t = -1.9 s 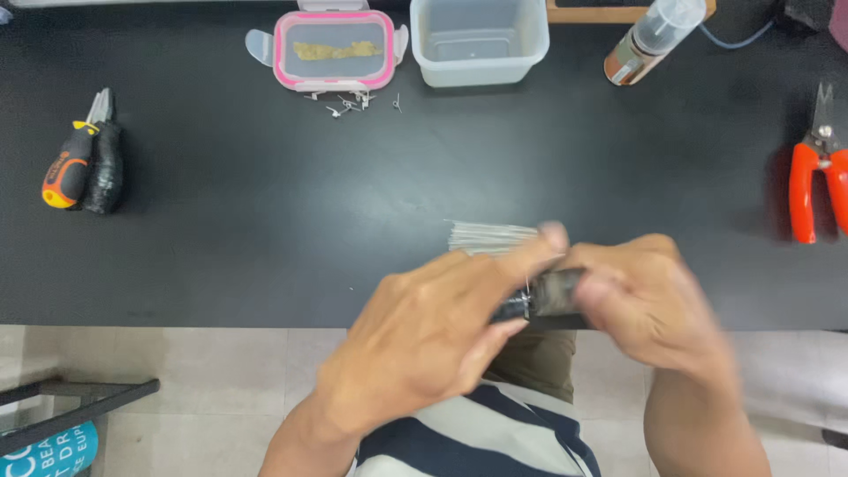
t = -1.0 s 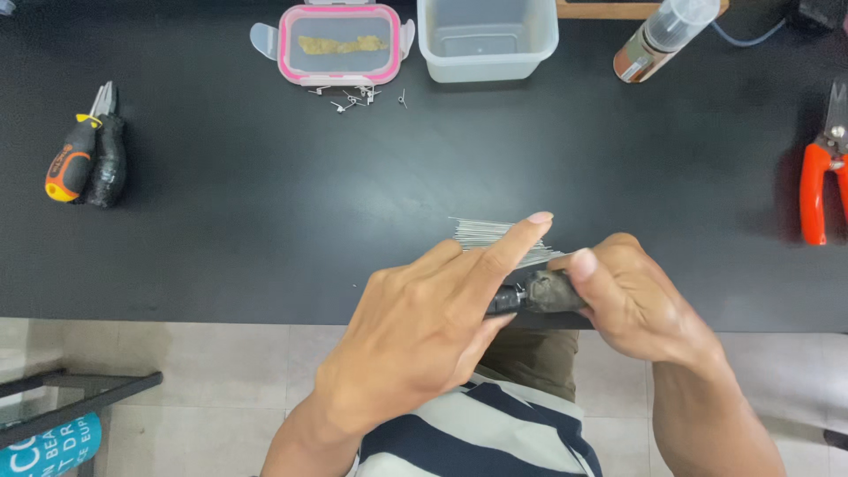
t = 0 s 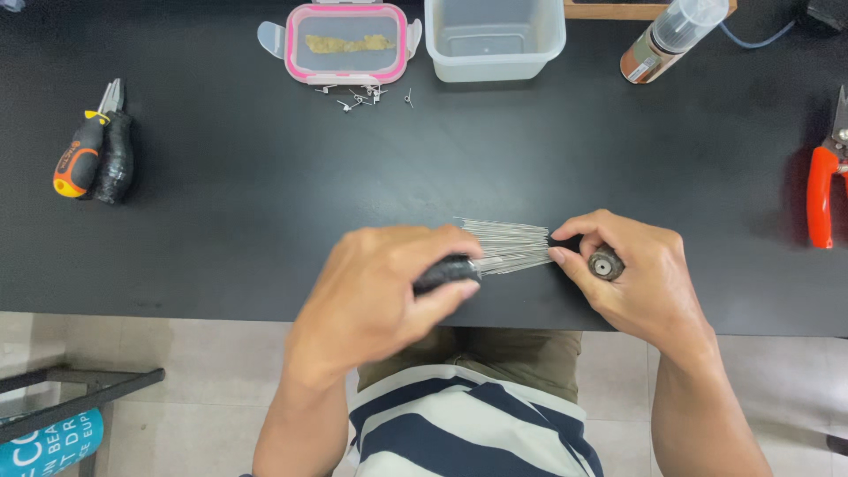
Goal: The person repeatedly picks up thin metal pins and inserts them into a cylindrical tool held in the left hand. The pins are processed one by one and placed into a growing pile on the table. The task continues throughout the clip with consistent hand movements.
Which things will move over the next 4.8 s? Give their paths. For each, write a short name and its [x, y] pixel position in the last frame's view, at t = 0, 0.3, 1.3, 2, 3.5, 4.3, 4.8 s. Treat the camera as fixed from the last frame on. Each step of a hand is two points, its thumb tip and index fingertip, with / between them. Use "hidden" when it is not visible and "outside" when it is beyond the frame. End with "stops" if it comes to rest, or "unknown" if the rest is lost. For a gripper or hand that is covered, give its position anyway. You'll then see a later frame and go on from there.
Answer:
black taped tool with metal rod tip: [440, 274] [342, 206] [471, 344] [475, 346] [497, 313] [511, 319] [517, 311]
worn gray-brown cylindrical winding tool: [606, 262] [598, 271] [657, 308] [648, 303] [574, 308] [574, 304] [577, 292]
thin metal pin: [476, 269] [387, 147] hidden hidden hidden hidden hidden
thin metal pin: hidden hidden [537, 344] [538, 338] [536, 308] [547, 349] [539, 308]
left hand: [468, 282]/[471, 256] [363, 213]/[353, 119] [496, 376]/[546, 322] [505, 377]/[540, 344] [530, 331]/[534, 289] [523, 333]/[559, 242] [518, 323]/[554, 279]
right hand: [556, 247]/[560, 240] [539, 270]/[543, 240] [576, 308]/[572, 304] [567, 305]/[564, 299] [567, 343]/[587, 289] [573, 331]/[571, 286] [619, 252]/[618, 317]

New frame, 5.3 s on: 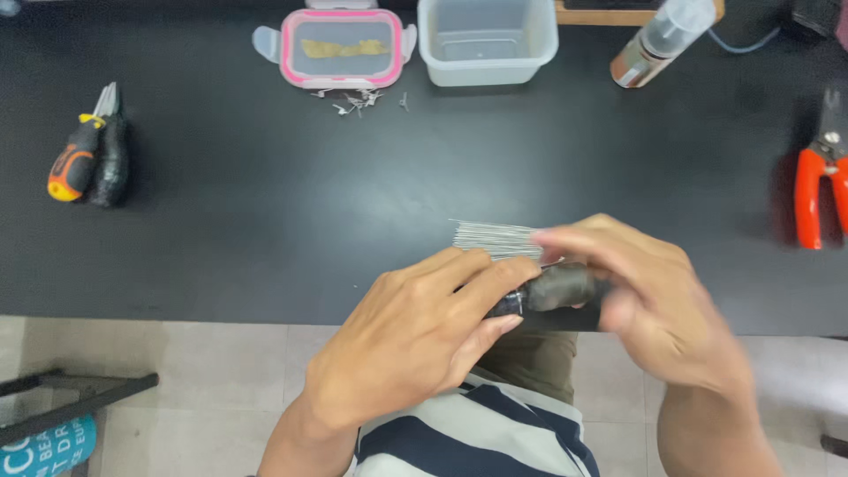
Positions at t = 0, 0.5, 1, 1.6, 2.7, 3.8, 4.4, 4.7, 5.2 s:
black taped tool with metal rod tip: [500, 305] [480, 313] [465, 297] [344, 204] [471, 348] [484, 314] [489, 317] [501, 325] [499, 309]
worn gray-brown cylindrical winding tool: [559, 286] [562, 303] [600, 262] [593, 268] [643, 307] [581, 312] [573, 315] [576, 321] [564, 297]
thin metal pin: [521, 302] [521, 308] [503, 289] [387, 148] hidden hidden hidden hidden hidden
thin metal pin: hidden hidden hidden hidden [531, 354] [538, 266] [530, 285] [540, 320] [532, 323]
left hand: [508, 317]/[526, 276] [509, 335]/[522, 232] [497, 307]/[492, 283] [362, 211]/[360, 127] [500, 386]/[544, 334] [527, 335]/[534, 285] [528, 336]/[532, 289] [534, 348]/[536, 288] [511, 318]/[547, 286]
right hand: [619, 308]/[535, 243] [555, 330]/[558, 280] [551, 249]/[556, 242] [538, 263]/[539, 247] [565, 313]/[566, 312] [573, 337]/[595, 327] [561, 330]/[600, 310] [588, 330]/[588, 306] [610, 267]/[600, 323]

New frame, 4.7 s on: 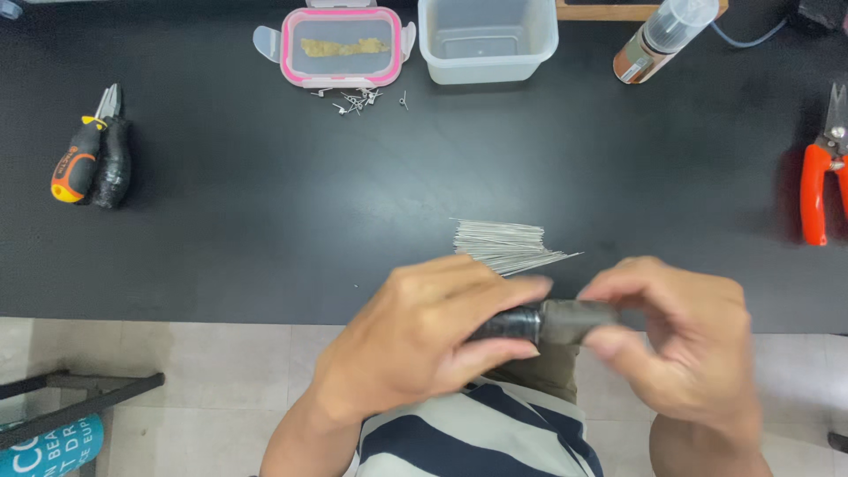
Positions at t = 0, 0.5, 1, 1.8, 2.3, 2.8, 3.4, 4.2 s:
black taped tool with metal rod tip: [501, 325] [500, 309] [495, 304] [493, 305] [473, 306] [464, 297] [338, 206] [467, 341]
worn gray-brown cylindrical winding tool: [578, 321] [565, 297] [555, 284] [553, 291] [585, 291] [595, 264] [598, 266] [652, 292]
thin metal pin: [541, 319] [533, 323] [526, 325] [520, 306] [510, 299] [500, 289] [377, 163] hidden
left hand: [535, 348]/[537, 288] [512, 318]/[547, 285] [507, 314]/[513, 277] [507, 318]/[505, 286] [511, 340]/[512, 226] [493, 306]/[496, 281] [358, 214]/[349, 127] [497, 377]/[542, 320]
right hand: [590, 330]/[589, 306] [611, 267]/[602, 322] [574, 345]/[555, 243] [554, 331]/[551, 268] [581, 322]/[590, 265] [539, 262]/[543, 234] [543, 246]/[542, 249] [575, 300]/[575, 298]

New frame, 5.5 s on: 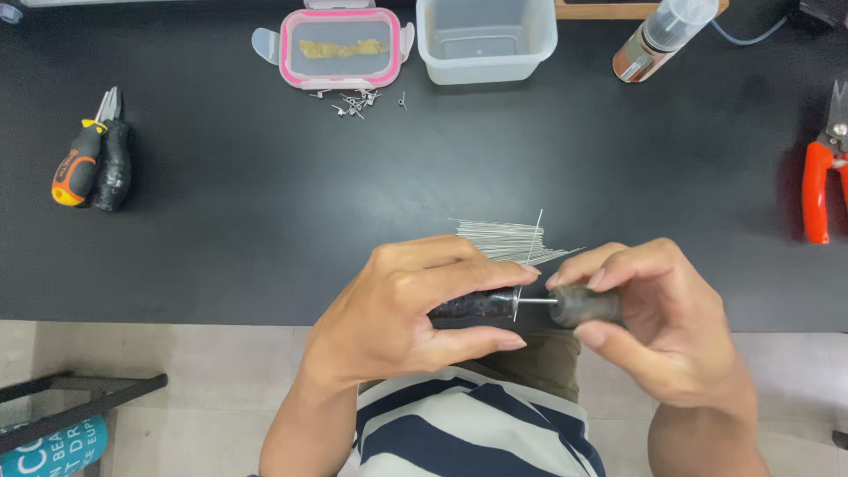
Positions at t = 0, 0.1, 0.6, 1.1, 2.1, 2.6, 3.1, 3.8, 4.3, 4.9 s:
black taped tool with metal rod tip: [473, 303] [475, 305] [478, 308] [488, 315] [506, 312] [505, 313] [505, 313] [471, 302] [444, 280] [384, 242]
worn gray-brown cylindrical winding tool: [586, 306] [588, 303] [568, 302] [565, 311] [566, 293] [566, 292] [568, 298] [632, 255] [596, 266] [602, 267]
thin metal pin: [529, 261] [530, 261] [523, 264] [516, 274] [527, 306] [533, 322] [533, 314] [511, 294] [480, 277] hidden
left hand: [521, 345]/[524, 277] [521, 335]/[527, 277] [521, 327]/[523, 277] [524, 338]/[523, 285] [515, 321]/[542, 280] [517, 322]/[521, 287] [519, 327]/[533, 277] [503, 324]/[519, 244] [471, 292]/[475, 258] [417, 252]/[419, 176]
right hand: [585, 328]/[605, 290] [576, 330]/[606, 290] [562, 322]/[590, 303] [557, 341]/[585, 296] [612, 259]/[583, 319] [570, 354]/[560, 253] [561, 317]/[553, 283] [586, 249]/[594, 227] [537, 270]/[543, 235] [547, 248]/[543, 246]

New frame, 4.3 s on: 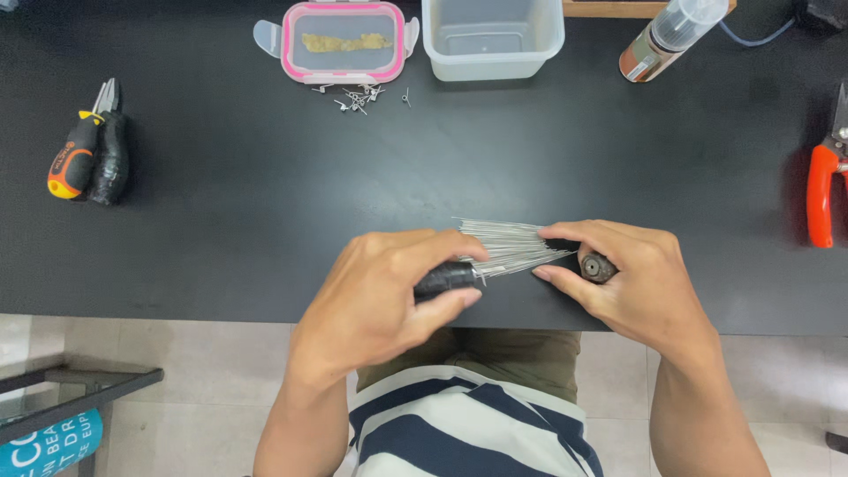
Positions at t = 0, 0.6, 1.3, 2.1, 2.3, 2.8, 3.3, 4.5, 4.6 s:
black taped tool with metal rod tip: [444, 280] [384, 240] [409, 242] [449, 312] [433, 303] [432, 288] [473, 293] [480, 276] [459, 278]
worn gray-brown cylindrical winding tool: [598, 266] [603, 267] [573, 252] [575, 304] [593, 240] [573, 262] [575, 260] [564, 293] [591, 280]
left hand: [472, 292]/[476, 257] [417, 250]/[420, 174] [443, 257]/[431, 222] [475, 313]/[473, 307] [456, 300]/[465, 293] [459, 283]/[460, 280] [506, 297]/[495, 285] [500, 280]/[509, 284] [484, 282]/[494, 280]
right hand: [537, 270]/[544, 235] [548, 247]/[544, 246] [506, 253]/[549, 228] [549, 291]/[571, 197] [551, 223]/[548, 197] [515, 265]/[520, 241] [512, 267]/[534, 233] [549, 289]/[553, 190] [568, 264]/[579, 190]

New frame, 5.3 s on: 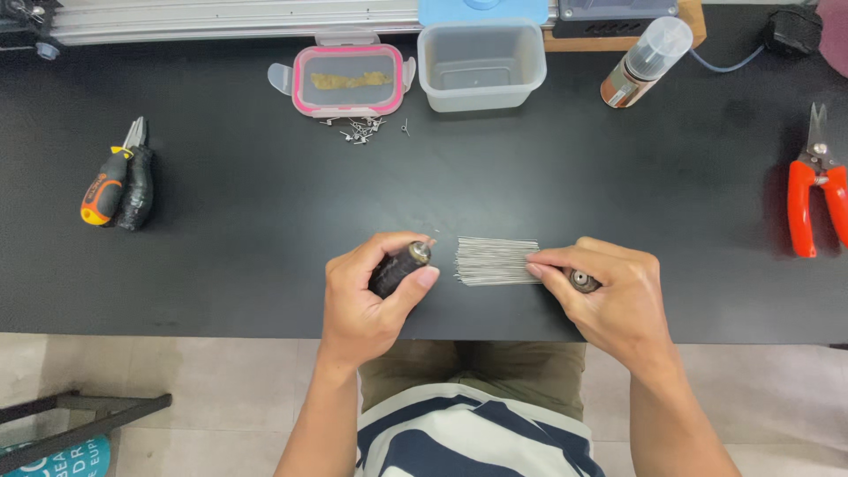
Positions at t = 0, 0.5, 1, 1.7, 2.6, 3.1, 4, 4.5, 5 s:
black taped tool with metal rod tip: [399, 268] [438, 321] [453, 344] [460, 325] [472, 314] [480, 321] [498, 316] [486, 310] [485, 312]
worn gray-brown cylindrical winding tool: [583, 278] [649, 289] [624, 295] [570, 282] [553, 311] [556, 318] [553, 300] [538, 293] [541, 298]
thin metal pin: hidden [539, 319] [520, 338] [511, 298] [512, 270] [517, 318] [520, 310] [504, 305] [510, 313]
left hand: [430, 267]/[425, 249] [467, 344]/[494, 298] [485, 378]/[519, 328] [499, 360]/[513, 300] [513, 333]/[516, 288] [519, 346]/[515, 295] [509, 329]/[546, 259] [494, 319]/[515, 276] [500, 327]/[497, 293]
right hand: [534, 262]/[531, 260] [571, 292]/[575, 294] [553, 307]/[547, 304] [584, 286]/[569, 266] [542, 329]/[566, 301] [551, 350]/[572, 299] [579, 278]/[564, 312] [576, 274]/[510, 265] [541, 347]/[535, 278]

